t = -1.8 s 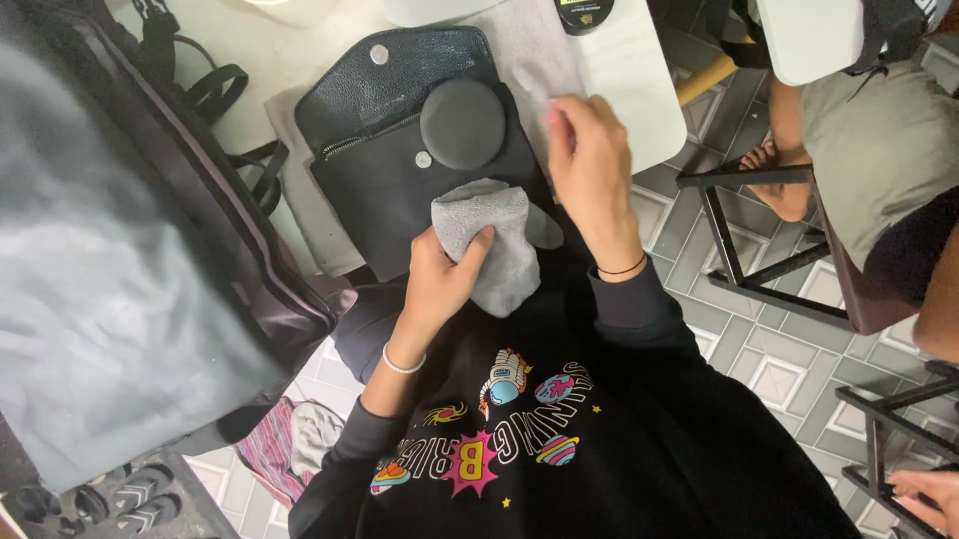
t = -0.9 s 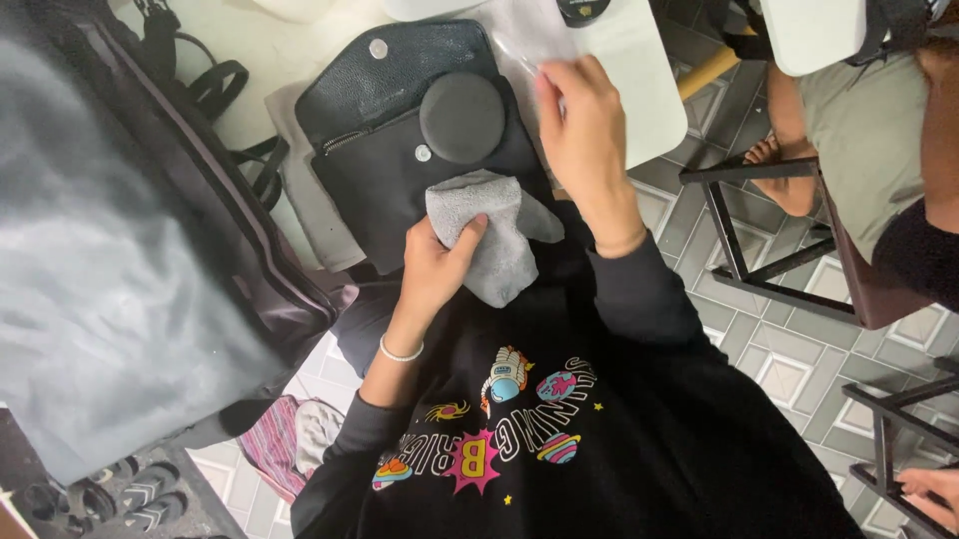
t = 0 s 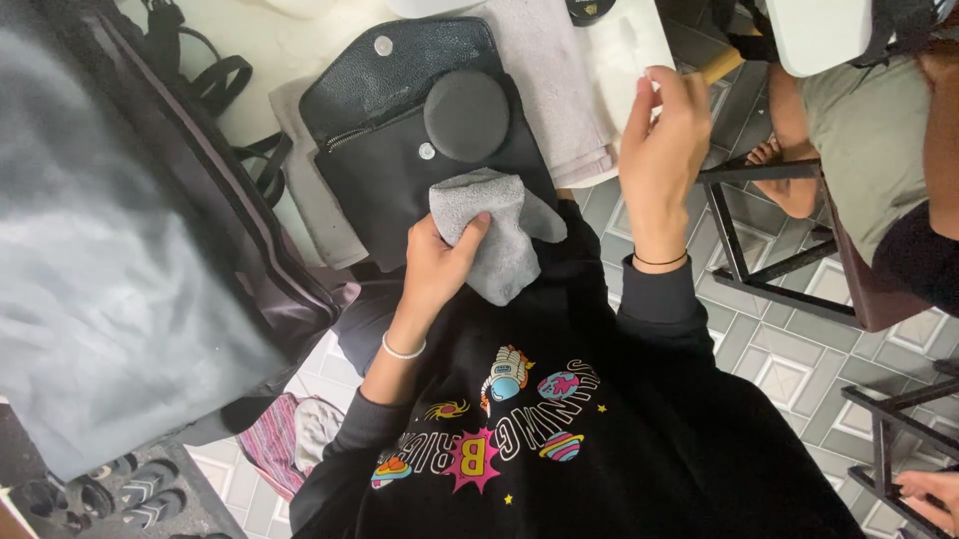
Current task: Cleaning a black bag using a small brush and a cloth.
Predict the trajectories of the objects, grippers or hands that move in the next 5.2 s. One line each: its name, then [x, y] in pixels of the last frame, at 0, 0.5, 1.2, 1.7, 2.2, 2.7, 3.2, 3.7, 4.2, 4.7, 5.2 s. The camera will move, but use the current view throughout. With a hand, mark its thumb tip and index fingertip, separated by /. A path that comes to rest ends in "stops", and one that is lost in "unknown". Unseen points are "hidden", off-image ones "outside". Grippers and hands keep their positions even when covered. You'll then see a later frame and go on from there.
gray microfiber cloth: [493, 232] [495, 235] [492, 231] [495, 228] [495, 232] [496, 234] [509, 245] [511, 249] [513, 250] [523, 243] [559, 177]
clear-handled toothbrush: [644, 67] [601, 17] [704, 94] [686, 83] [653, 108] [651, 96] [648, 85] [639, 80] [649, 44] [672, 62] [647, 88]
left hand: [483, 217]/[465, 241] [482, 217]/[473, 235] [483, 215]/[471, 239] [480, 214]/[464, 242] [481, 217]/[466, 242] [482, 219]/[475, 238] [495, 226]/[498, 232] [500, 230]/[502, 235] [502, 232]/[504, 240] [500, 222]/[509, 232] [517, 210]/[515, 181]
right hand: [638, 88]/[633, 76] [611, 44]/[604, 23] [700, 119]/[693, 103] [689, 81]/[673, 88] [677, 64]/[651, 71] [673, 39]/[655, 53] [648, 100]/[641, 79] [643, 95]/[640, 73] [652, 59]/[650, 39] [662, 66]/[668, 41] [567, 181]/[614, 125]

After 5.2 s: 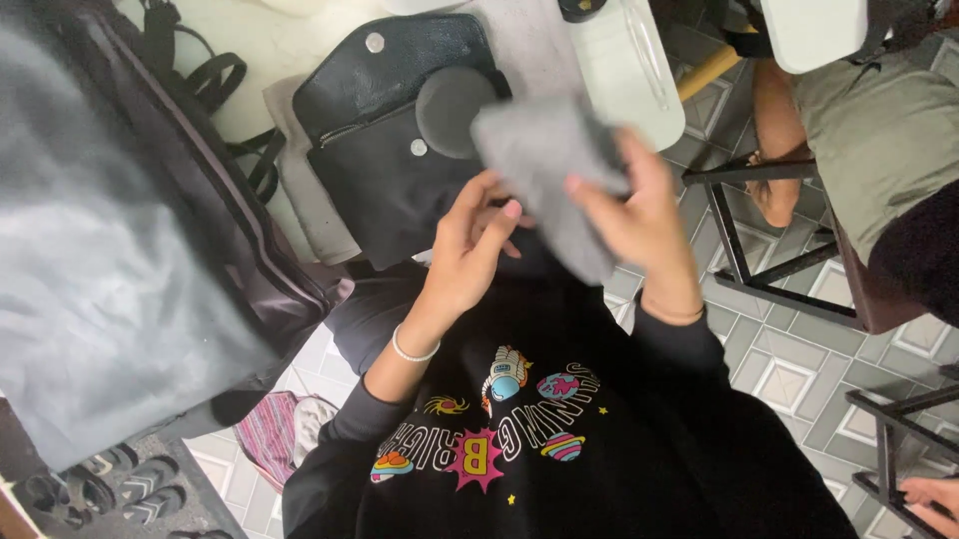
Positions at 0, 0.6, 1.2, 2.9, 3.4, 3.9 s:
black flap bag: [411, 142] [411, 142] [407, 141] [418, 145] [418, 146] [429, 155]
gray microfiber cloth: [551, 172] [566, 86] stops
clear-handled toothbrush: [647, 63] [647, 63] [647, 63] [647, 63] [632, 60] [489, 139]
left hand: [508, 205]/[508, 177] [386, 190]/[370, 166] [371, 191]/[327, 161] [374, 190]/[293, 167] [375, 188]/[307, 168] [344, 174]/[318, 176]
right hand: [560, 176]/[607, 121] [471, 147]/[513, 53] [427, 176]/[458, 48] unknown

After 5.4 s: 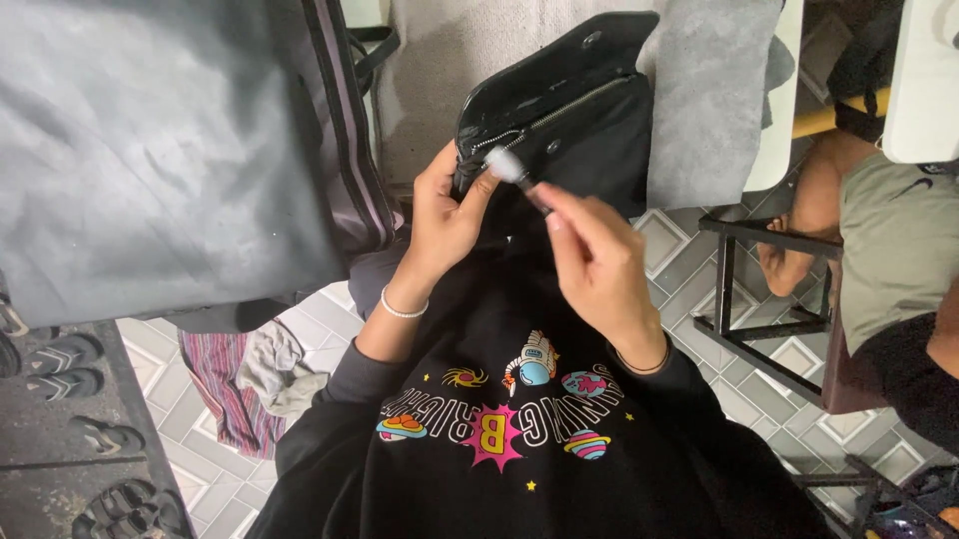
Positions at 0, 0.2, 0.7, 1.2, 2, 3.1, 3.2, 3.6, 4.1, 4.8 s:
clear-handled toothbrush: [533, 192] [516, 209] [518, 210] [538, 178] [513, 205] [538, 181] [521, 200] [576, 178] [565, 183] [606, 172]
left hand: [497, 165]/[497, 140] [496, 164]/[496, 138] [496, 166]/[496, 141] [496, 164]/[499, 145] [494, 167]/[495, 152] [499, 164]/[495, 142] [504, 165]/[492, 144] [513, 165]/[490, 143] [508, 167]/[491, 156] [497, 183]/[483, 173]
right hand: [558, 215]/[541, 193] [549, 224]/[530, 198] [545, 226]/[526, 200] [553, 209]/[539, 181] [542, 220]/[529, 191] [554, 212]/[543, 181] [546, 219]/[534, 191] [588, 204]/[576, 178] [581, 213]/[574, 185] [613, 208]/[607, 181]

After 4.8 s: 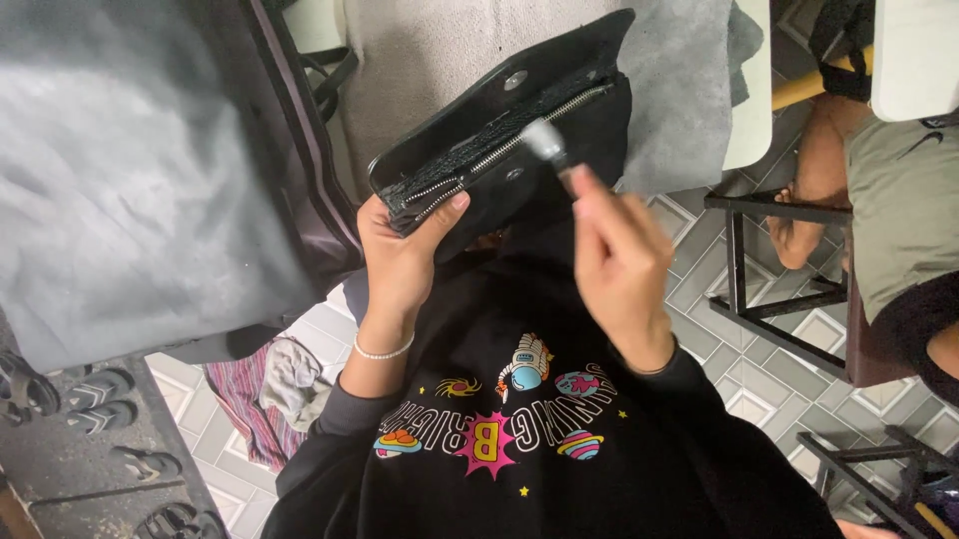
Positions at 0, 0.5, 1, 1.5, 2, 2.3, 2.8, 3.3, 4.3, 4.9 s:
black flap bag: [512, 138] [512, 146] [512, 154] [508, 147] [511, 154] [496, 131] stops
clear-handled toothbrush: [565, 172] [572, 174] [613, 158] [652, 129] [573, 179] [561, 165] [551, 160] [536, 161] [531, 159] [486, 175]
left hand: [464, 193]/[448, 184] [464, 197]/[444, 186] [463, 193]/[442, 182] [452, 189]/[434, 179] [423, 153]/[448, 163] [406, 89]/[383, 101] [441, 125]/[418, 99] [437, 126]/[424, 101] [438, 119]/[418, 102] [337, 102]/[364, 103]
right hand: [583, 206]/[572, 180] [602, 199]/[594, 170] [640, 188]/[632, 157] [664, 170]/[656, 138] [593, 195]/[579, 170] [584, 185]/[568, 159] [565, 183]/[550, 158] [553, 186]/[537, 162] [544, 189]/[530, 164] [502, 202]/[481, 180]

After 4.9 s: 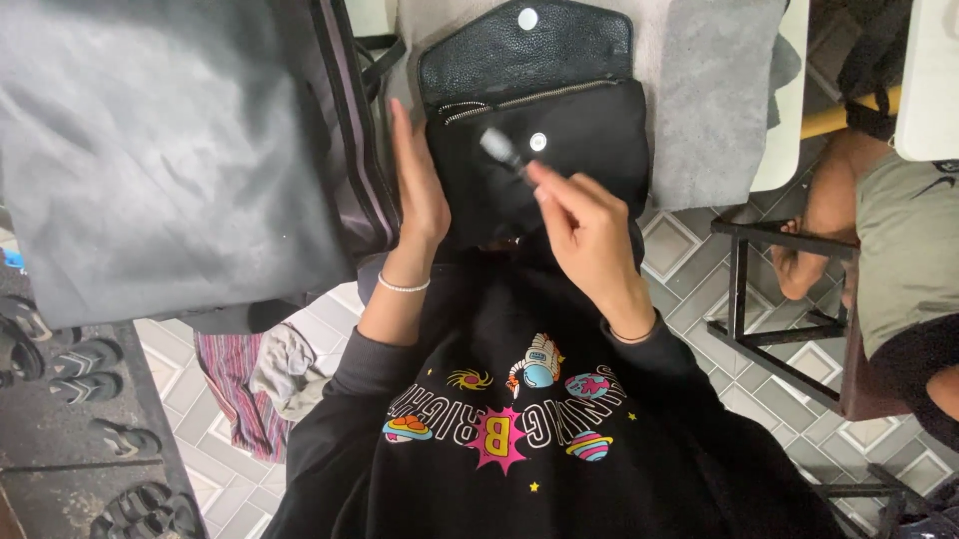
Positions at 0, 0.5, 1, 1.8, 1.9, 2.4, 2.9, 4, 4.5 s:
clear-handled toothbrush: [524, 171] [493, 169] [486, 163] [599, 138] [568, 148] [639, 133] [594, 154] [593, 165] [589, 169]
left hand: [390, 84]/[406, 90] [370, 117]/[420, 81] [382, 112]/[396, 80] [497, 127]/[464, 98] [498, 126]/[468, 101] [493, 124]/[469, 107] [496, 126]/[471, 106] [500, 133]/[464, 104] [491, 142]/[421, 87]
right hand: [537, 199]/[519, 175] [516, 184]/[501, 155] [514, 185]/[495, 159] [607, 168]/[606, 141] [586, 175]/[583, 149] [634, 168]/[637, 137] [604, 185]/[604, 155] [599, 199]/[598, 171] [604, 194]/[605, 165]

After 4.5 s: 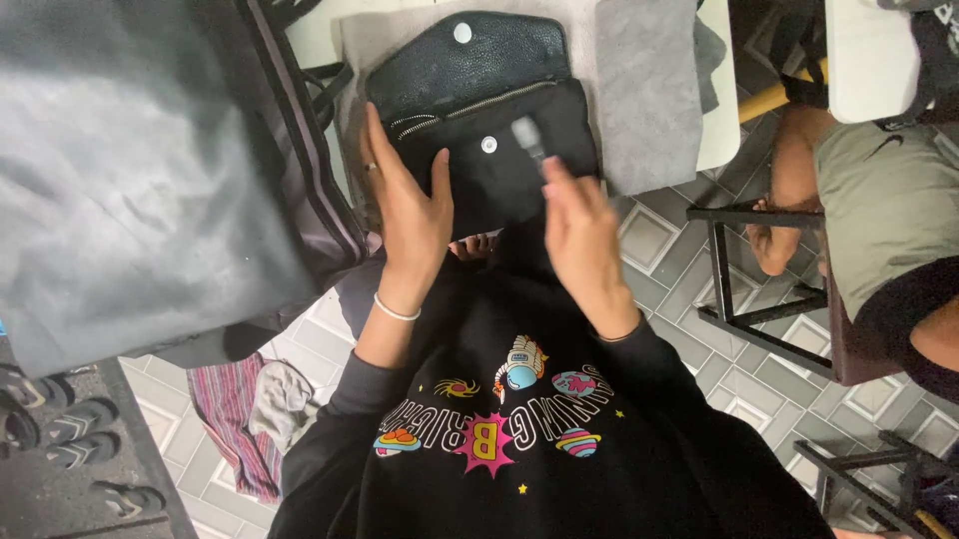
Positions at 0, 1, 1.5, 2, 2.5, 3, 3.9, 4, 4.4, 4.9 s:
black flap bag: [482, 132] [486, 154] [493, 167] [493, 164] [491, 164] [494, 169] [488, 187] [494, 183] [485, 185] [494, 169]
clear-handled toothbrush: [541, 163] [544, 186] [500, 234] [522, 186] [506, 206] [492, 264] [489, 219] [467, 248] [477, 213] [559, 239]
left hand: [443, 147]/[367, 101] [430, 218]/[437, 203] [427, 208]/[455, 195] [422, 210]/[457, 200] [421, 209]/[461, 202] [417, 208]/[461, 196] [408, 200]/[452, 187] [405, 192]/[442, 172] [389, 199]/[464, 191] [391, 203]/[452, 192]
right hand: [559, 185]/[555, 157] [549, 217]/[543, 193] [524, 244]/[509, 224] [546, 202]/[537, 179] [529, 222]/[513, 203] [519, 276]/[503, 259] [510, 243]/[495, 220] [492, 263]/[472, 242] [496, 243]/[480, 218] [566, 268]/[558, 242]

